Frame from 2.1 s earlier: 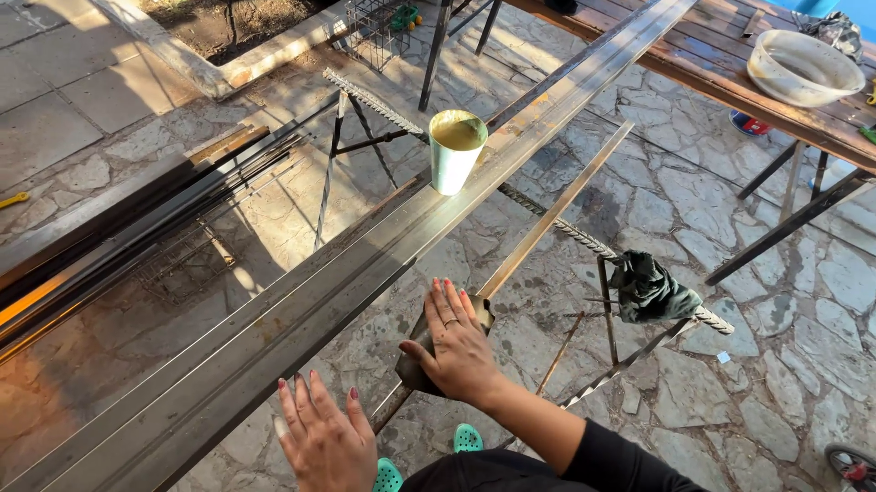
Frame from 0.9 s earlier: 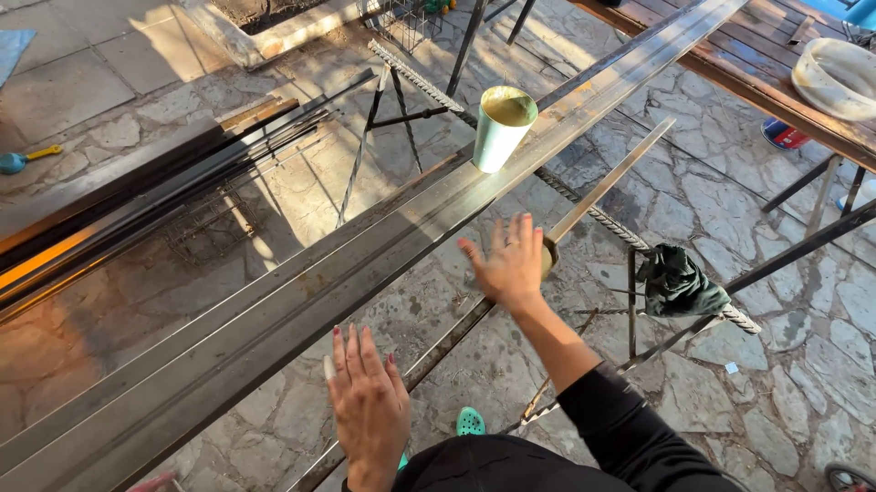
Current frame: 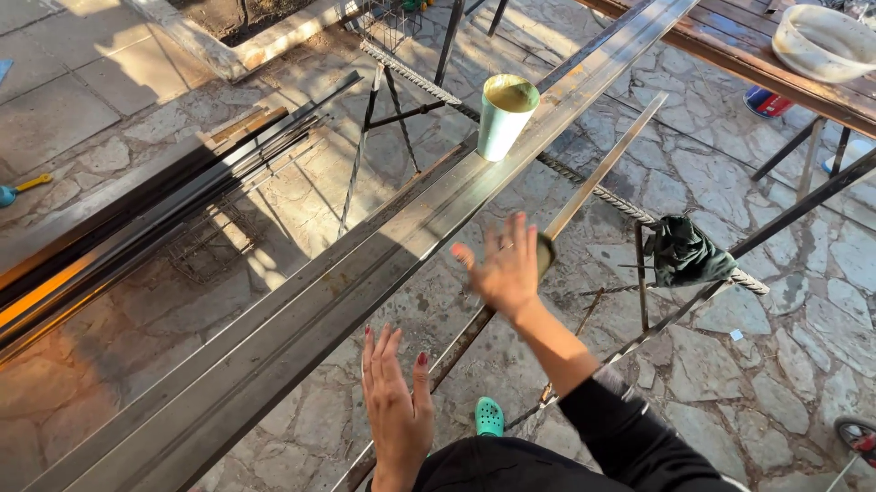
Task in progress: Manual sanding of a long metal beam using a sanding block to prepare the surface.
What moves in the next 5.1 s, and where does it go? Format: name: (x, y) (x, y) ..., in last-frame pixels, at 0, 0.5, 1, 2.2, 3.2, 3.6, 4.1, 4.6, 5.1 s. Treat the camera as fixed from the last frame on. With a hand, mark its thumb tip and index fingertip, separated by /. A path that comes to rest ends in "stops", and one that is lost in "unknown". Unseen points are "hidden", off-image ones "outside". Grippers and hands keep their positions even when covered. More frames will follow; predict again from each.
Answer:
dark sandpaper sheet: (531, 258) (498, 283) (498, 308) (460, 342) (471, 336) (488, 324) (455, 351) (376, 353) (354, 365)
dark green rag: (687, 253) (687, 253) (687, 253) (667, 131) (545, 257) (612, 162) (559, 213) (460, 346) (597, 275)
left hand: (422, 359)/(402, 332) (432, 367)/(399, 331) (443, 367)/(403, 332) (439, 367)/(378, 337) (459, 359)/(397, 329) (501, 380)/(465, 314) (448, 386)/(441, 342) (374, 394)/(361, 366) (350, 405)/(331, 385)
right hand: (466, 271)/(489, 221) (413, 287)/(451, 248) (433, 308)/(442, 268) (674, 109)/(685, 123) (510, 271)/(498, 260) (630, 124)/(628, 147) (546, 199)/(543, 201) (442, 365)/(438, 367) (635, 243)/(605, 256)

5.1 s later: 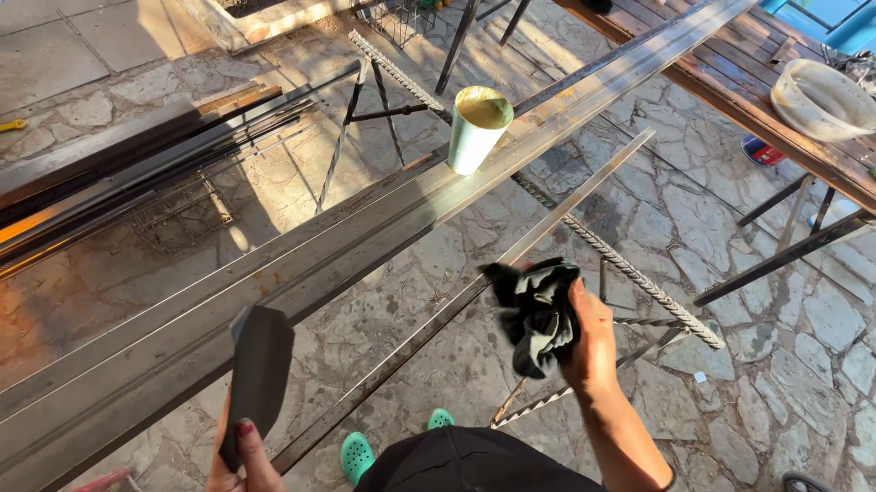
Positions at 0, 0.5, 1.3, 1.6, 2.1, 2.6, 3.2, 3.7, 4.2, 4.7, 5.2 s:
dark sandpaper sheet: (259, 376) (351, 349) (475, 321) (459, 340) (475, 292) (549, 139) (524, 61) (490, 71) (498, 78) (500, 69) (481, 94)
dark green rag: (535, 312) (657, 295) (638, 303) stops
left hand: (241, 421)/(231, 394) (343, 397)/(331, 364) (440, 338)/(446, 312) (428, 358)/(447, 340) (267, 442)/(239, 405) (211, 469)/(165, 448) (193, 454)/(140, 447) (189, 456)/(127, 455) (184, 455)/(117, 455) (180, 452)/(111, 459) (182, 450)/(112, 461)
right hand: (577, 284)/(546, 293) (730, 238)/(712, 265) (551, 319)/(475, 327) (510, 309)/(463, 308) (485, 290)/(498, 319) (571, 116)/(590, 120) (534, 32)/(558, 23) (489, 68)/(486, 58) (516, 64)/(512, 59) (522, 100)/(517, 95) (504, 91)/(498, 78)

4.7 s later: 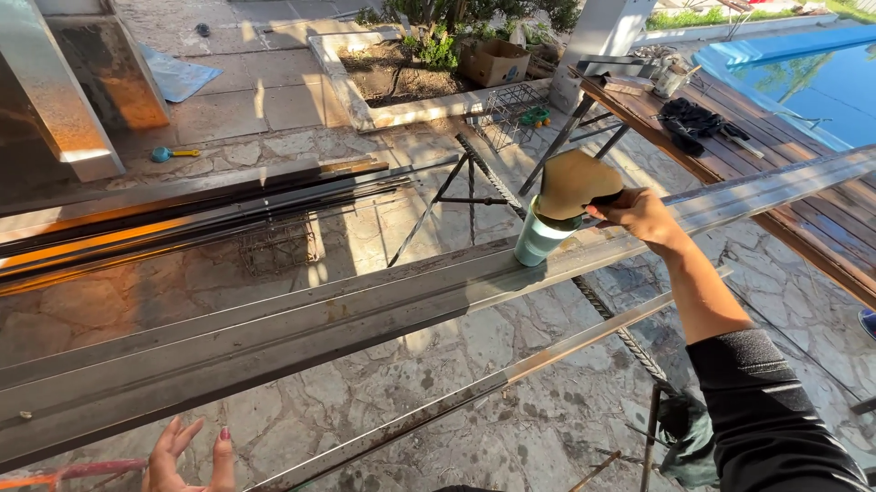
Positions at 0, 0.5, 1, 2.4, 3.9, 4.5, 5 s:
dark sandpaper sheet: (578, 184) (556, 200) (555, 215) (553, 215) (453, 375) (454, 397) (508, 367)
left hand: (224, 432)/(175, 417) (225, 432)/(174, 420) (226, 431)/(173, 421) (229, 433)/(179, 417) (246, 453)/(214, 424) stops
right hand: (593, 213)/(590, 208) (577, 202)/(574, 190) (576, 224)/(554, 211) (577, 218)/(555, 208) (473, 355)/(456, 357) (445, 387)/(448, 361) (455, 346)/(497, 324)

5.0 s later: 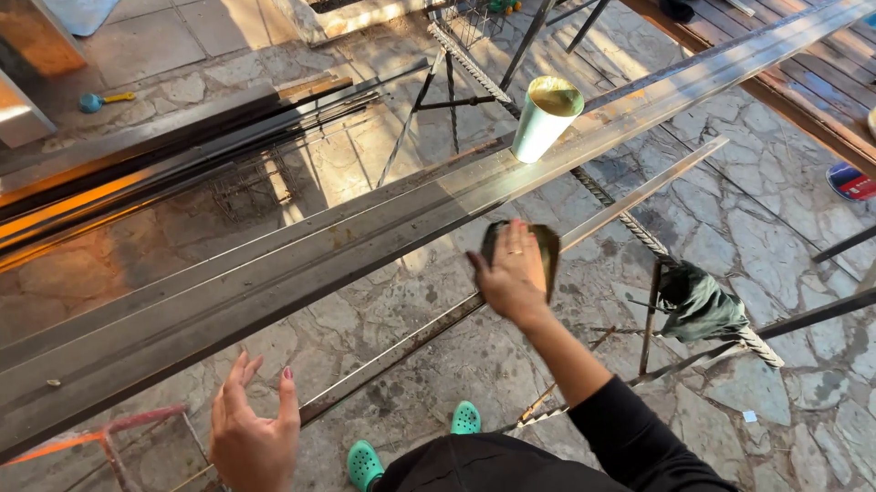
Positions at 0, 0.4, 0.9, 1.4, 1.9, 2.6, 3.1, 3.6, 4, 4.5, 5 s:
dark sandpaper sheet: (521, 260) (532, 272) (458, 329) (485, 307) (492, 287) (508, 277) (530, 250) (540, 250) (549, 249) (470, 294) (376, 375)
left hand: (286, 376)/(244, 354) (286, 378)/(246, 354) (290, 375)/(250, 353) (288, 375)/(249, 354) (289, 376)/(249, 353) (279, 371)/(248, 358) (279, 370)/(246, 358) (286, 373)/(252, 360) (293, 374)/(259, 359) (313, 370)/(286, 354) (308, 372)/(280, 357)
right hand: (468, 247)/(504, 221) (478, 269)/(519, 236) (415, 381)/(450, 305) (446, 349)/(477, 279) (437, 322)/(479, 258) (454, 313)/(496, 250) (472, 261)/(521, 218) (484, 252)/(519, 236) (499, 250)/(543, 222) (421, 311)/(473, 269) (324, 449)/(373, 345)

